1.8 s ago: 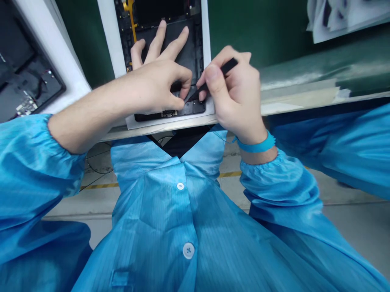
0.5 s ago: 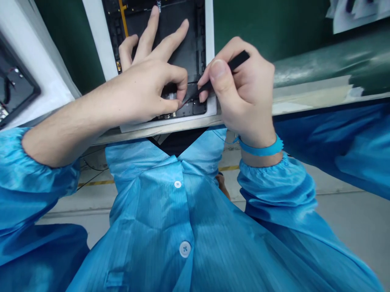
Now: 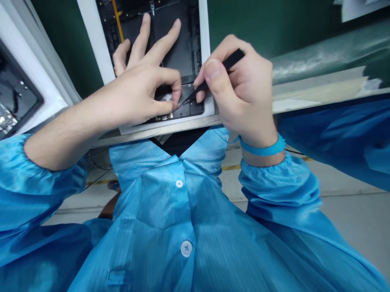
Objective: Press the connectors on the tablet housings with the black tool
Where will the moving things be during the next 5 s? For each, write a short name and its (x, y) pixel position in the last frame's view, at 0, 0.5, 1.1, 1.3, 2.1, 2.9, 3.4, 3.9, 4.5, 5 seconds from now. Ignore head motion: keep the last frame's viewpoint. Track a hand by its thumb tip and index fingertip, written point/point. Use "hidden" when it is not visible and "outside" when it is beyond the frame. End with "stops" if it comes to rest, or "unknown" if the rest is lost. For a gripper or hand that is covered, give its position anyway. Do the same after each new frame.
black tweezers: (210, 79) (214, 78) (216, 80) stops
left hand: (168, 104)/(169, 106) (166, 103)/(167, 102) (166, 103)/(166, 102) (168, 102)/(165, 102) (176, 100)/(159, 99) (188, 97)/(164, 96) unknown
right hand: (205, 61)/(195, 83) (209, 60)/(196, 89) (214, 57)/(199, 88) (211, 55)/(202, 89) (208, 63)/(205, 90) (209, 61)/(198, 85) (209, 64)/(198, 87) (210, 60)/(196, 85) (210, 62)/(198, 85) (212, 63)/(198, 85)

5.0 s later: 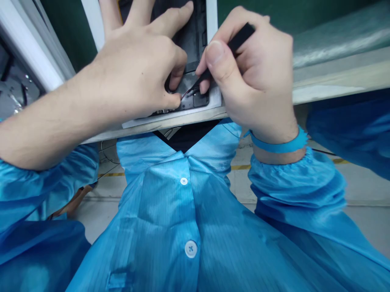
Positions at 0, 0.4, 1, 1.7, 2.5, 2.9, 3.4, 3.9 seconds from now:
black tweezers: (218, 62) (218, 60) (220, 65) (220, 71) (204, 71) (199, 76) stops
left hand: (184, 84)/(165, 89) (180, 82)/(180, 101) (176, 109)/(180, 68) (178, 110)/(178, 98) (171, 113)/(172, 95) (175, 120)/(174, 99) (175, 120)/(180, 105) (169, 114)/(175, 100)
right hand: (207, 41)/(198, 72) (204, 40)/(198, 73) (207, 55)/(193, 82) (206, 63)/(191, 84) (190, 48)/(185, 78) (185, 50)/(179, 79) (184, 51)/(180, 81) (180, 54)/(179, 83)

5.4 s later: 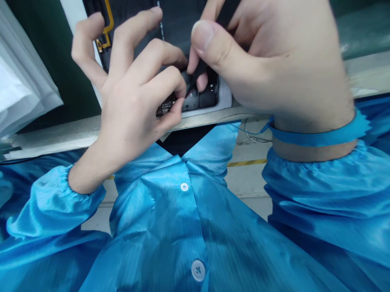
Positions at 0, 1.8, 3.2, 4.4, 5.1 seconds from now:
black tweezers: (210, 47) (248, 36) (238, 40) (235, 25) (237, 35)
left hand: (173, 89)/(166, 90) (169, 106)/(184, 88) (175, 103)/(185, 73) (183, 103)/(192, 89) (173, 106)/(176, 85)
right hand: (188, 31)/(181, 64) (223, 27)/(205, 66) (224, 23)/(200, 65) outside/(206, 60) outside/(198, 61)

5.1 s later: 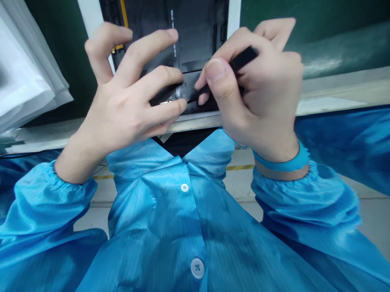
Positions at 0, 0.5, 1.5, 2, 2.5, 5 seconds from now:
left hand: (172, 119)/(175, 101) (178, 121)/(180, 107) (167, 123)/(179, 106) (172, 125)/(180, 107) (175, 117)/(177, 105) (168, 101)/(169, 106)
right hand: (200, 56)/(193, 87) (207, 75)/(191, 92) (211, 64)/(198, 94) (209, 61)/(196, 93) (211, 60)/(201, 92) unknown

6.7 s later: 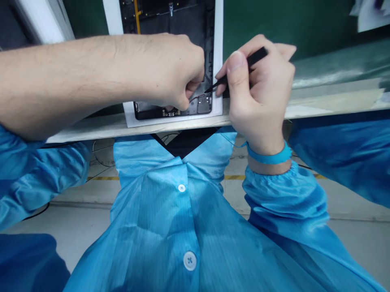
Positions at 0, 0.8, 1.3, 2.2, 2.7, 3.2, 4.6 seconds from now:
black tweezers: (236, 71) (236, 72) (231, 76) (235, 74) (256, 71) (278, 68) hidden
black tablet housing on white foam sheet: (170, 45) (170, 45) (170, 45) (170, 45) (170, 45) (170, 45) outside
stack of tablet housings with foam sheets: (23, 31) (23, 31) (23, 31) (23, 31) (23, 31) (23, 31) outside
left hand: (180, 99)/(177, 103) (177, 98)/(174, 104) (186, 100)/(177, 109) (170, 123)/(192, 101) (151, 92)/(169, 61) (114, 60)/(116, 40) outside

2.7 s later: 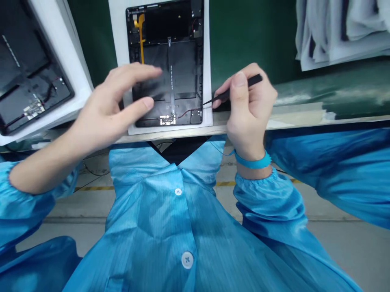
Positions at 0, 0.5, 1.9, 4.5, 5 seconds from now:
black tweezers: (237, 94) (252, 92) hidden hidden hidden
black tablet housing on white foam sheet: (166, 65) (166, 65) outside hidden hidden
stack of tablet housings with foam sheets: (30, 65) (30, 65) outside outside hidden
left hand: (155, 105)/(170, 81) (122, 76)/(123, 60) outside unknown

